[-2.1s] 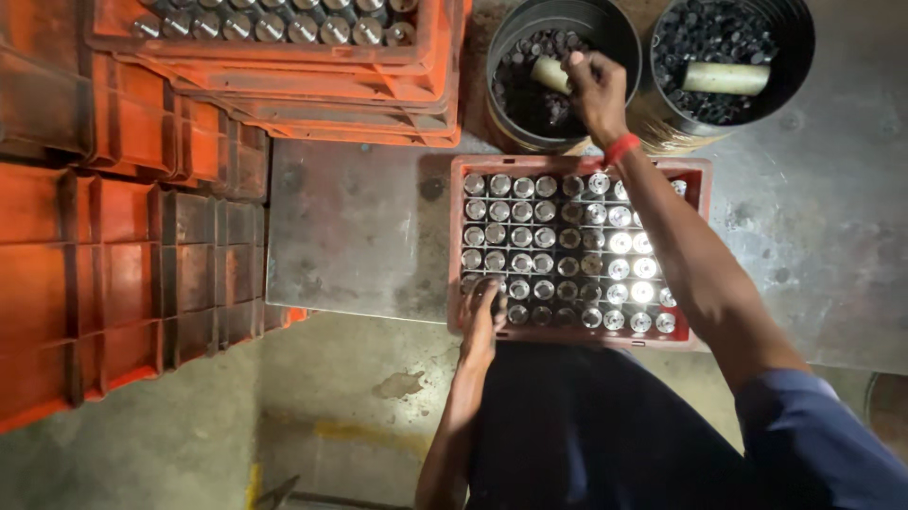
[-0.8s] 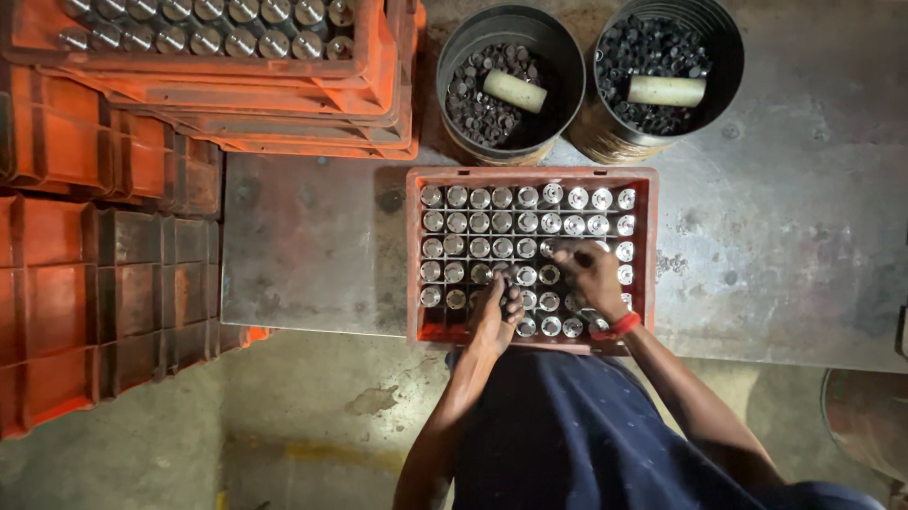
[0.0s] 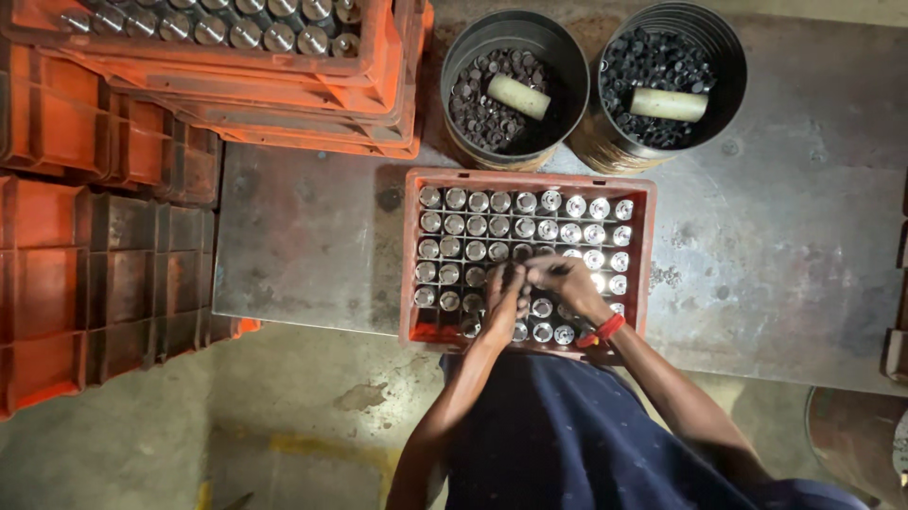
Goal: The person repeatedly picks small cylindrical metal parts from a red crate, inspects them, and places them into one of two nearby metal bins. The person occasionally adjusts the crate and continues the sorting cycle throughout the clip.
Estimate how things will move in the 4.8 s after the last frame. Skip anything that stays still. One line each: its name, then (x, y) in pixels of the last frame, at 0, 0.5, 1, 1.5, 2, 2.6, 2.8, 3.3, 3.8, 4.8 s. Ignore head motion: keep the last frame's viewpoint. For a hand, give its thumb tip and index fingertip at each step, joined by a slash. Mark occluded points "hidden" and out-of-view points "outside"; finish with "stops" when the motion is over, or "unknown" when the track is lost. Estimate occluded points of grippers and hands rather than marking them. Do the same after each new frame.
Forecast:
handful of small dark caps: (516, 286) (502, 287) (505, 281) (497, 289) (527, 302) (532, 324) (541, 323) (523, 321) (548, 311) (531, 307)
left hand: (518, 269)/(520, 267) (495, 265)/(504, 266) (507, 258)/(508, 257) (495, 268)/(495, 270) (537, 296)/(525, 287) (540, 310)/(544, 305) (551, 312)/(555, 307) (528, 304)/(539, 294) (552, 309)/(558, 297) (532, 287)/(537, 285)
right hand: (534, 276)/(528, 266) (549, 222)/(554, 217) (563, 220)/(563, 212) (550, 201)/(555, 196) (551, 302)/(550, 288) (562, 335)/(564, 323) (565, 326)/(562, 315) (558, 319)/(564, 305) (567, 310)/(560, 298) (570, 265)/(574, 258)

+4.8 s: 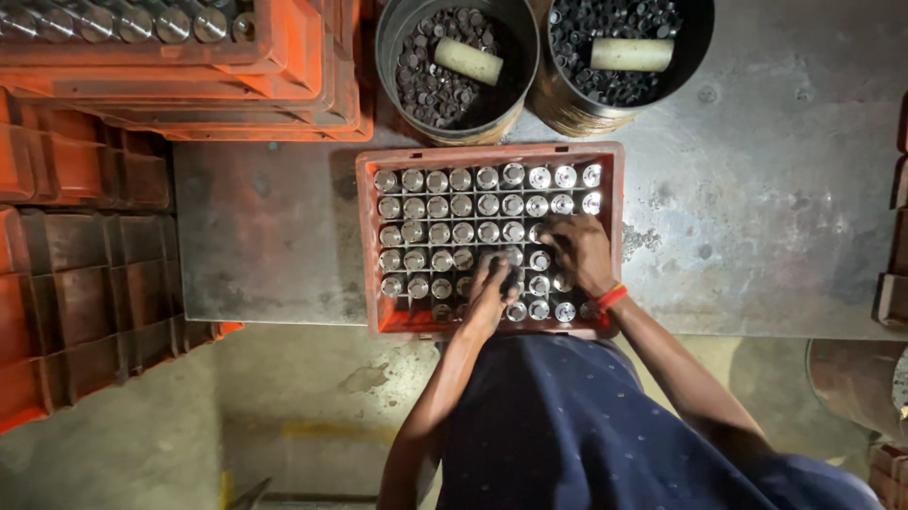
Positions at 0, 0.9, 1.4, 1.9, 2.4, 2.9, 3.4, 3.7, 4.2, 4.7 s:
handful of small dark caps: (506, 282) (499, 273) (500, 265) (470, 281) (452, 278) (481, 293) (508, 306) (515, 307) (511, 302) (524, 293)
left hand: (505, 262)/(511, 259) (489, 244)/(504, 245) (497, 236)/(507, 230) (467, 259)/(476, 257) (446, 259)/(458, 255) (497, 255)/(521, 248) (501, 283)/(510, 293) (514, 281)/(530, 281) (507, 275)/(516, 283) (522, 269)/(529, 272)
right hand: (541, 236)/(546, 228) (535, 194)/(544, 186) (550, 186)/(552, 181) (519, 102)/(521, 97) (450, 108)/(454, 98) (489, 258)/(498, 254) (571, 321)/(572, 311) (562, 310)/(561, 300) (577, 294)/(569, 282) (583, 301)/(577, 280)

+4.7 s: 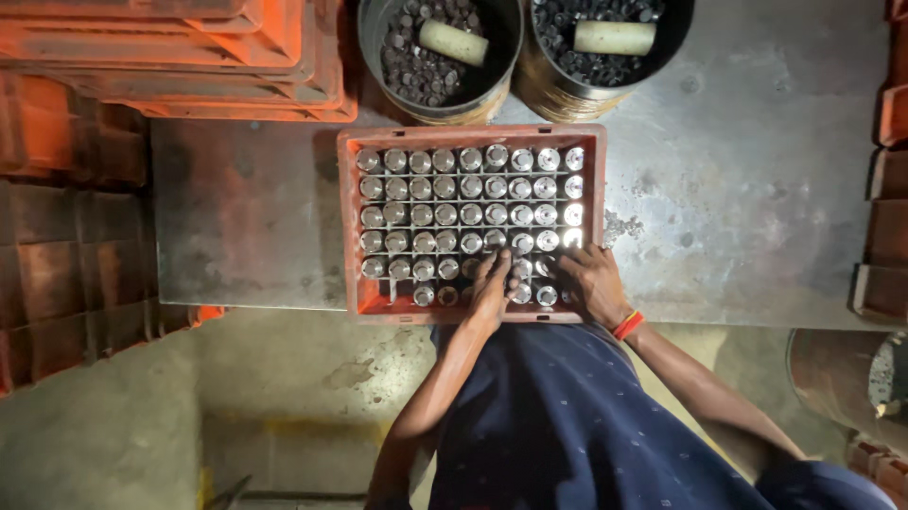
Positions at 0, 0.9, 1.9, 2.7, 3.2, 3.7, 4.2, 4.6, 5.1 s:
handful of small dark caps: (508, 278) (504, 270) (519, 249) (512, 244) (502, 254) (492, 279) hidden hidden hidden
left hand: (507, 253)/(514, 257) (508, 240)/(517, 245) (517, 226)/(529, 227) (510, 218)/(514, 220) (512, 230)/(514, 222) (511, 263)/(512, 263) (429, 272)/(432, 272) (374, 256)/(380, 252) (380, 246)/(386, 242)
right hand: (567, 286)/(560, 264) (562, 234)/(553, 216) (536, 224)/(535, 217) (554, 186)/(554, 173) (547, 188)/(546, 179) (584, 315)/(577, 302) (546, 167)/(548, 163) (409, 94)/(417, 74) (431, 27)/(441, 39)

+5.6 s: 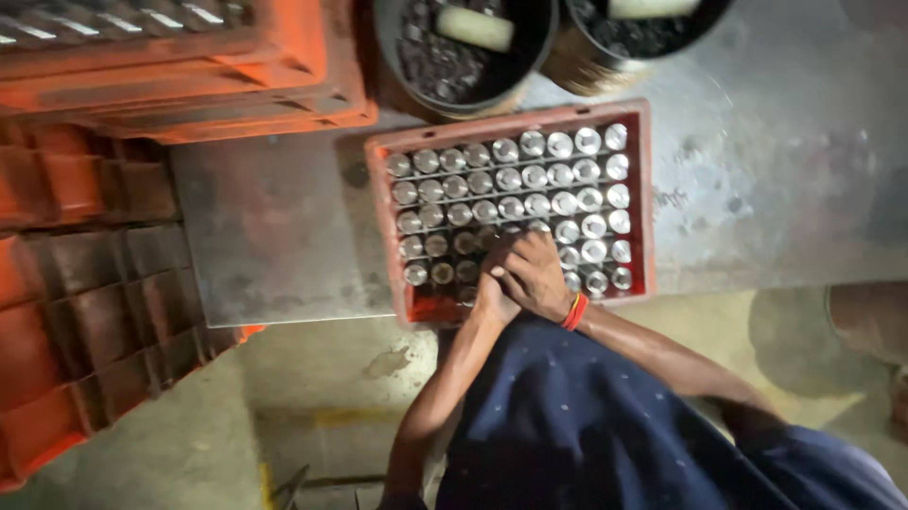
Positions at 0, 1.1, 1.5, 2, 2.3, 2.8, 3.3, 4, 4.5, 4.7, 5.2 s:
handful of small dark caps: hidden (539, 270) (536, 263) (532, 254) (529, 249) (556, 251) (526, 262) (525, 263) hidden hidden hidden
left hand: (499, 243)/(517, 240) (544, 247)/(553, 251) (610, 235)/(611, 229) (601, 206)/(595, 206) (524, 225)/(529, 227) (567, 241)/(565, 227) (517, 233)/(531, 247) (527, 234)/(533, 236) (524, 232)/(529, 223) (558, 264)/(551, 234) (362, 266)/(350, 259)
right hand: (497, 273)/(504, 266) (639, 232)/(629, 237) (659, 228)/(645, 236) (651, 221)/(661, 208) (614, 195)/(628, 193) (580, 246)/(575, 229) (618, 153)/(626, 144) (619, 143)/(634, 132) (612, 182)/(588, 192) (547, 211)/(525, 214) (473, 12)/outside

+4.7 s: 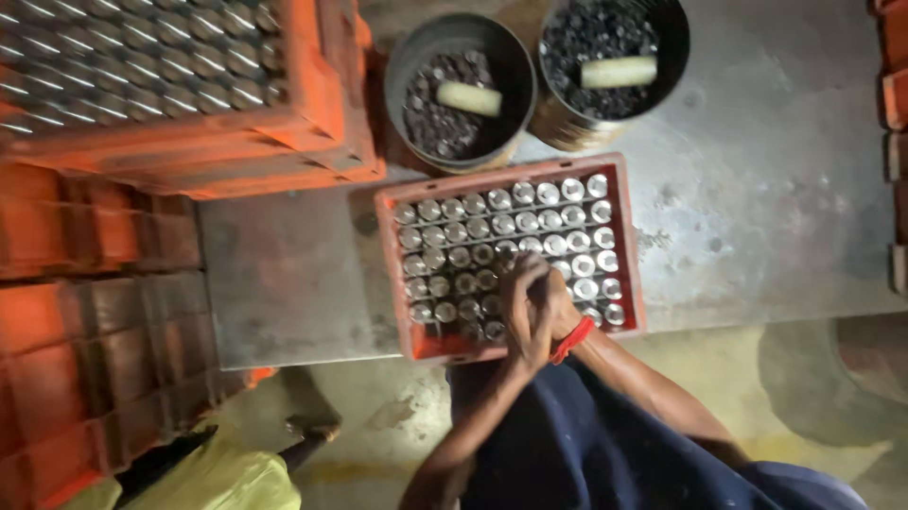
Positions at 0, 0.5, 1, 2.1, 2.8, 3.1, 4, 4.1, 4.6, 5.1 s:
cream plastic cylinder: (470, 98) (466, 95) (549, 152) (664, 287) (630, 232) (631, 187) (579, 170) (573, 198) (606, 211) (614, 235)
left hand: (548, 300)/(539, 272) (369, 308)/(359, 301) (411, 278)/(397, 270) (398, 252)/(376, 263) (392, 253)/(378, 265) (392, 251)/(376, 260) stops
right hand: (538, 254)/(518, 257) (466, 88)/(479, 70) (544, 172)/(588, 105) (642, 304)/(655, 288) (624, 232)/(637, 207) (620, 189)/(635, 170) (562, 176)/(577, 140) (557, 207)/(565, 177) (589, 217)/(611, 187) (603, 244)/(625, 218)

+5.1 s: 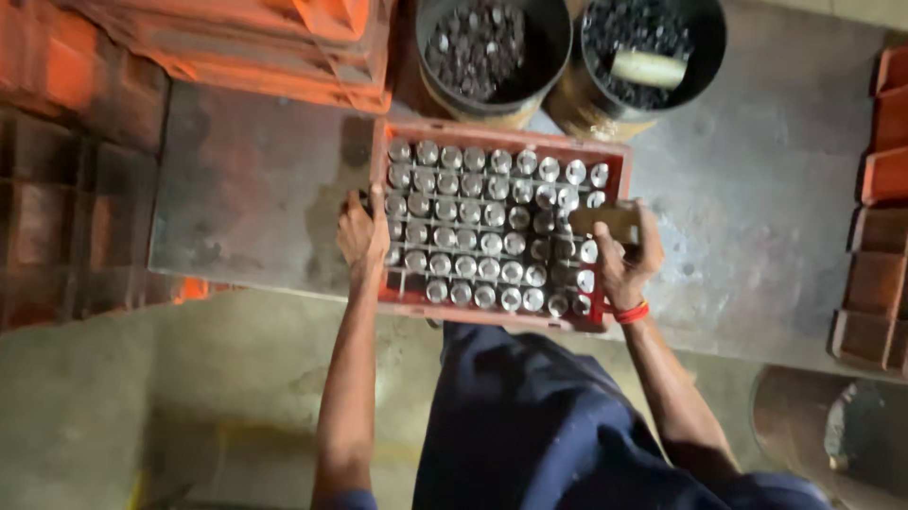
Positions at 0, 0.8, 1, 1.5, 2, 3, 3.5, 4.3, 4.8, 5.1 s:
cream plastic cylinder: (604, 222) (591, 268) (584, 274) (569, 306) (523, 275) (545, 235) (554, 199) (558, 153) (562, 140) (496, 121)
right hand: (590, 231)/(618, 209) (577, 276)/(598, 257) (581, 284)/(597, 262) (570, 315)/(585, 299) (523, 283)/(534, 256) (532, 243)/(550, 224) (540, 207)/(564, 180) (543, 159)/(572, 133) (554, 144)/(589, 112) (481, 135)/(494, 100)

